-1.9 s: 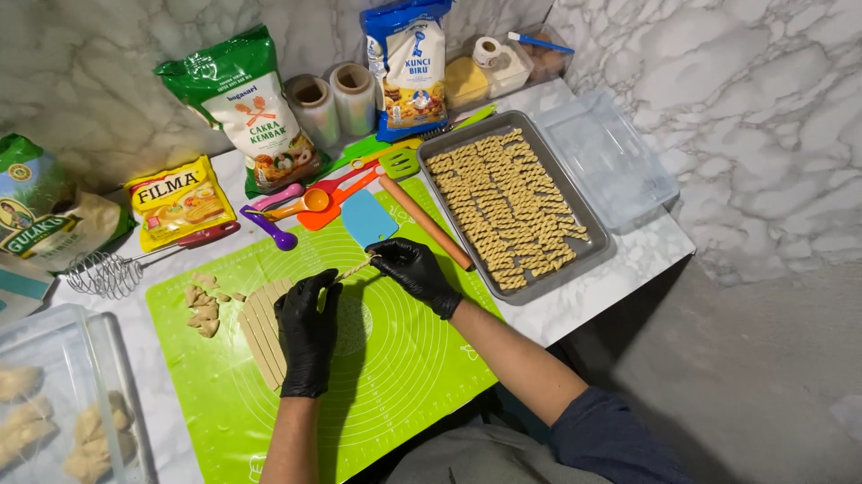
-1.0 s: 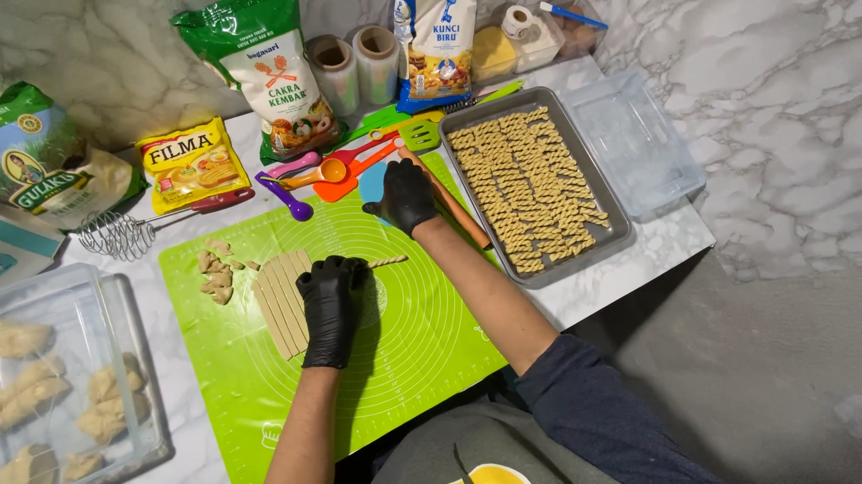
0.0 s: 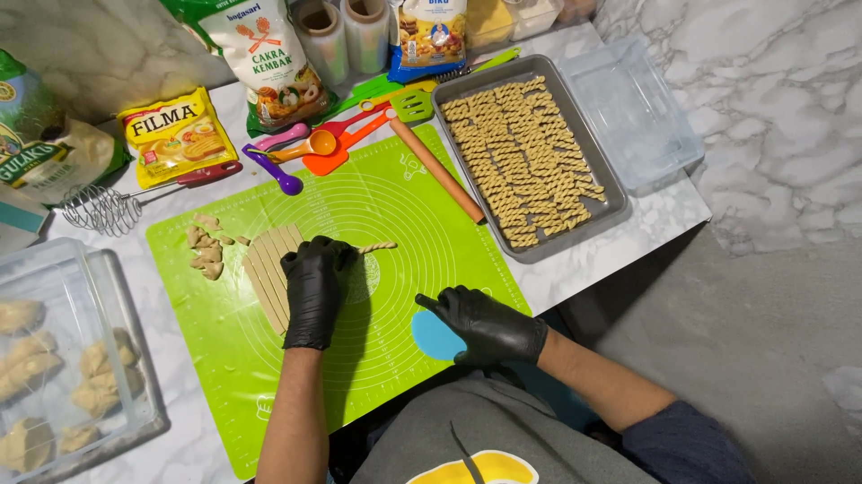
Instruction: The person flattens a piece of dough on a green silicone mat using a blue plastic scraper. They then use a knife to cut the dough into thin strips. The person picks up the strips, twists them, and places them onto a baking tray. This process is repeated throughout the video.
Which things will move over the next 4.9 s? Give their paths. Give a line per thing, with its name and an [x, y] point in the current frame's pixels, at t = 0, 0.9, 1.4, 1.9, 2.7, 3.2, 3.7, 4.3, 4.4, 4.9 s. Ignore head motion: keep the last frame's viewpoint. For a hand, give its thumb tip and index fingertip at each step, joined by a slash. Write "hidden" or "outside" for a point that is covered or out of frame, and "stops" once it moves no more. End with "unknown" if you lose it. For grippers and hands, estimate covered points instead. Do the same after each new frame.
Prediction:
blue plastic scraper: [435, 335] [361, 243] [327, 200] [344, 170] stops
twisted dough strip: [377, 246] [371, 248] [367, 250] [375, 247] [378, 248] [480, 200] [591, 187] [590, 196] [591, 196] [601, 201]
left hand: [342, 266]/[350, 255] [356, 259]/[349, 258] [312, 250]/[309, 243] [383, 281]/[356, 247] [388, 285]/[352, 250] [319, 289]/[281, 251] [326, 291]/[290, 252] [318, 292]/[291, 254] [319, 293]/[288, 258] [286, 231]/[286, 221]
right hand: [457, 356]/[423, 298] [358, 247]/[363, 223] [322, 196]/[331, 175] [385, 252]/[381, 242] [391, 246]/[381, 235] [484, 207]/[477, 195] [598, 192]/[596, 180] [602, 201]/[605, 195] [604, 194]/[607, 191] [446, 272]/[442, 268]

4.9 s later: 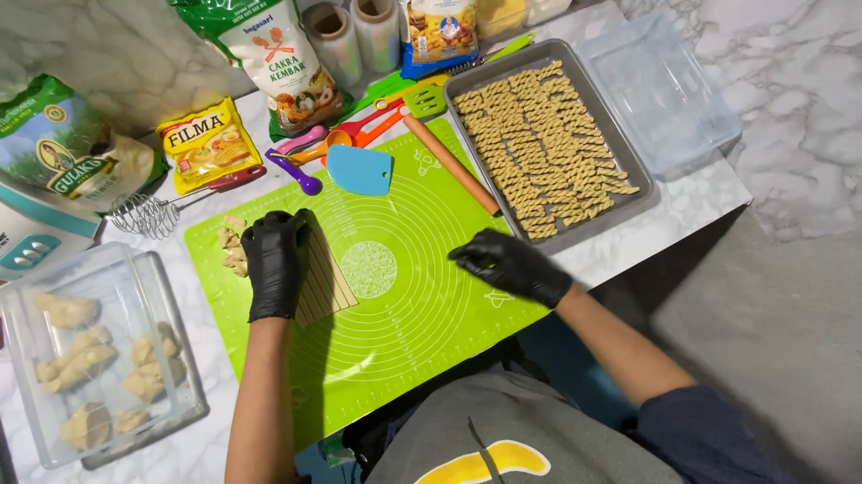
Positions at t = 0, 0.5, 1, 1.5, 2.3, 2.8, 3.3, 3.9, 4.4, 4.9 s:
thin dough strip: [338, 273] [338, 273] [377, 252] [388, 230] [386, 230] [386, 232] [396, 237] [395, 242] [394, 246] [391, 238]
left hand: [309, 229]/[308, 219] [319, 222]/[314, 220] [344, 240]/[343, 218] [348, 249]/[345, 241] [389, 265]/[358, 234] [360, 226]/[345, 194] [369, 260]/[361, 257] [385, 252]/[370, 218] [367, 242]/[364, 236] [414, 276]/[372, 250]
right hand: [459, 266]/[456, 262] [430, 266]/[428, 264] [388, 274]/[372, 254] [427, 219]/[423, 211] [403, 226]/[400, 185] [423, 272]/[410, 248] [424, 225]/[431, 222] [396, 279]/[391, 234] [419, 249]/[432, 245] [401, 217]/[394, 197]

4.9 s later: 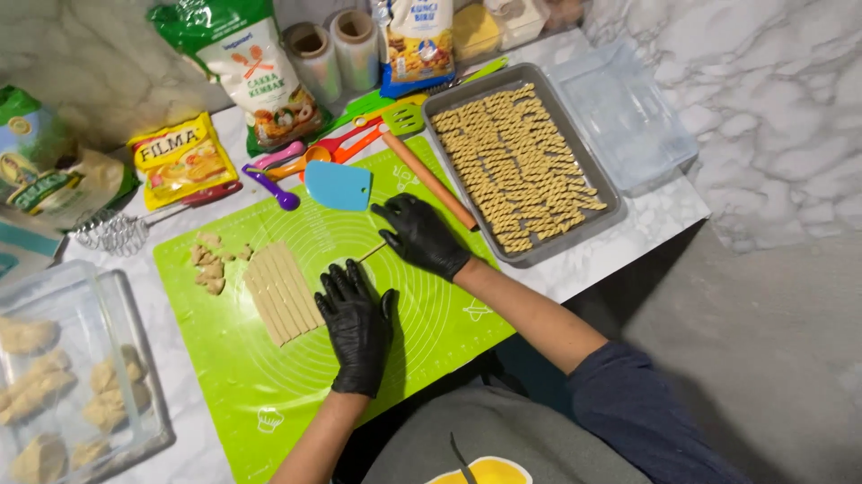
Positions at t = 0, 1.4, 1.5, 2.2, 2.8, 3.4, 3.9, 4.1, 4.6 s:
thin dough strip: [370, 253] [377, 261] [379, 259] [369, 265] [379, 247] [360, 227] [357, 232] [357, 230] [365, 227]
left hand: [394, 290]/[351, 265] [391, 300]/[344, 276] [390, 303]/[343, 277] [356, 271]/[337, 241] [337, 258]/[331, 257] [365, 234]/[360, 210] [362, 234]/[355, 221] [343, 235]/[340, 218] [344, 234]/[350, 221]
right hand: [380, 232]/[373, 212] [387, 230]/[372, 211] [391, 230]/[376, 208] [403, 300]/[388, 268] [420, 249]/[418, 235] [371, 230]/[364, 227] [356, 247]/[347, 221] [362, 237]/[355, 219] [365, 236]/[362, 213]

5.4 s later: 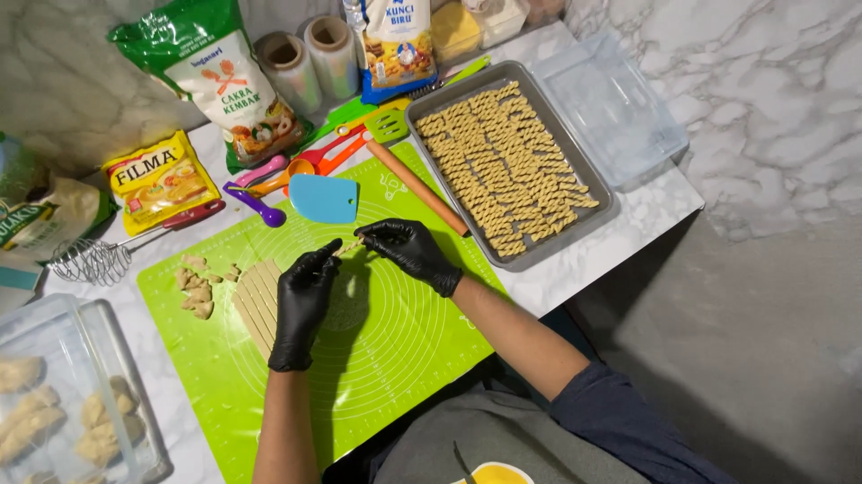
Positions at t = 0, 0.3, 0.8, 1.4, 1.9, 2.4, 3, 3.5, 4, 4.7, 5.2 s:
blue plastic scraper: [323, 198] [323, 198] [323, 198] [314, 198] [345, 242] [313, 225] [333, 202] stops
thin dough strip: [349, 246] [348, 249] [343, 251] [356, 257] hidden hidden [353, 258] [355, 254] [391, 219] [505, 84] [505, 87]
left hand: [338, 259]/[339, 238] [339, 262]/[326, 243] [334, 261]/[327, 248] [338, 265]/[334, 265] [339, 267]/[334, 267] [316, 269]/[318, 265] [348, 288]/[338, 255] [346, 289]/[338, 256] [281, 275]/[266, 250] [276, 289]/[256, 265] [239, 286]/[232, 263]
right hand: [359, 241]/[356, 227] [359, 249]/[355, 230] [360, 238]/[357, 230] [319, 210]/[324, 159] [348, 252]/[352, 222] [311, 227]/[309, 197] [361, 262]/[358, 252] [364, 258]/[350, 243] [396, 222]/[385, 206] [517, 75]/[510, 69] [518, 69]/[517, 70]

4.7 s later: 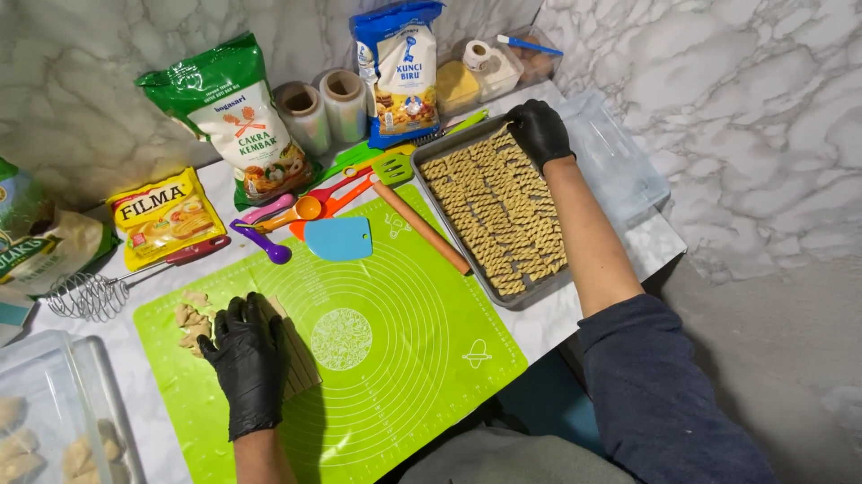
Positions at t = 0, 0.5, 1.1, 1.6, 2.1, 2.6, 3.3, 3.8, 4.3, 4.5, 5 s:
thin dough strip: [303, 354] [303, 354] [303, 354] [303, 354] [303, 338] [335, 313] [350, 292] stops
left hand: [273, 322]/[254, 297] [234, 319]/[229, 295] [175, 300]/[176, 283] [265, 296]/[264, 296] [302, 303]/[300, 302] [281, 309]/[282, 294] [304, 316]/[302, 309] [313, 334]/[295, 308] [348, 324]/[312, 297] [331, 303]/[307, 272] [307, 294]/[301, 291]
right hand: [512, 122]/[505, 117] [513, 117]/[512, 118] [387, 326]/[368, 317] [362, 322]/[351, 314] [348, 339]/[338, 311] [360, 314]/[352, 304] [393, 272]/[385, 265] [376, 269]/[367, 252] [363, 296]/[365, 251] [379, 332]/[369, 290] [383, 301]/[385, 293]

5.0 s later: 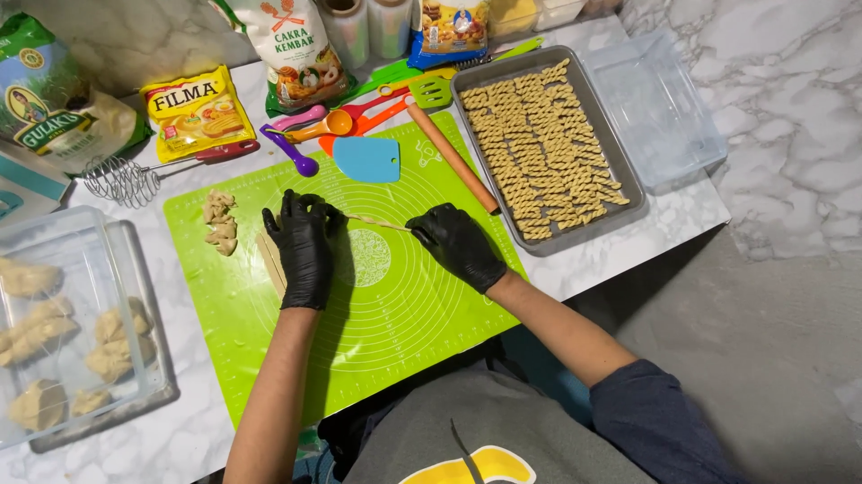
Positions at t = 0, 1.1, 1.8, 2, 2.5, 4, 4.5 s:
left hand: [335, 217]/[330, 213] [360, 231]/[360, 201] [395, 271]/[358, 247] [391, 263]/[355, 235] [347, 236]/[343, 203] [347, 245]/[333, 209] [331, 234]/[328, 230]
right hand: [409, 233]/[413, 226] [397, 262]/[385, 234] [393, 211]/[400, 200] [397, 211]/[388, 180] [413, 267]/[402, 239] [421, 263]/[408, 228] [424, 229]/[422, 220]

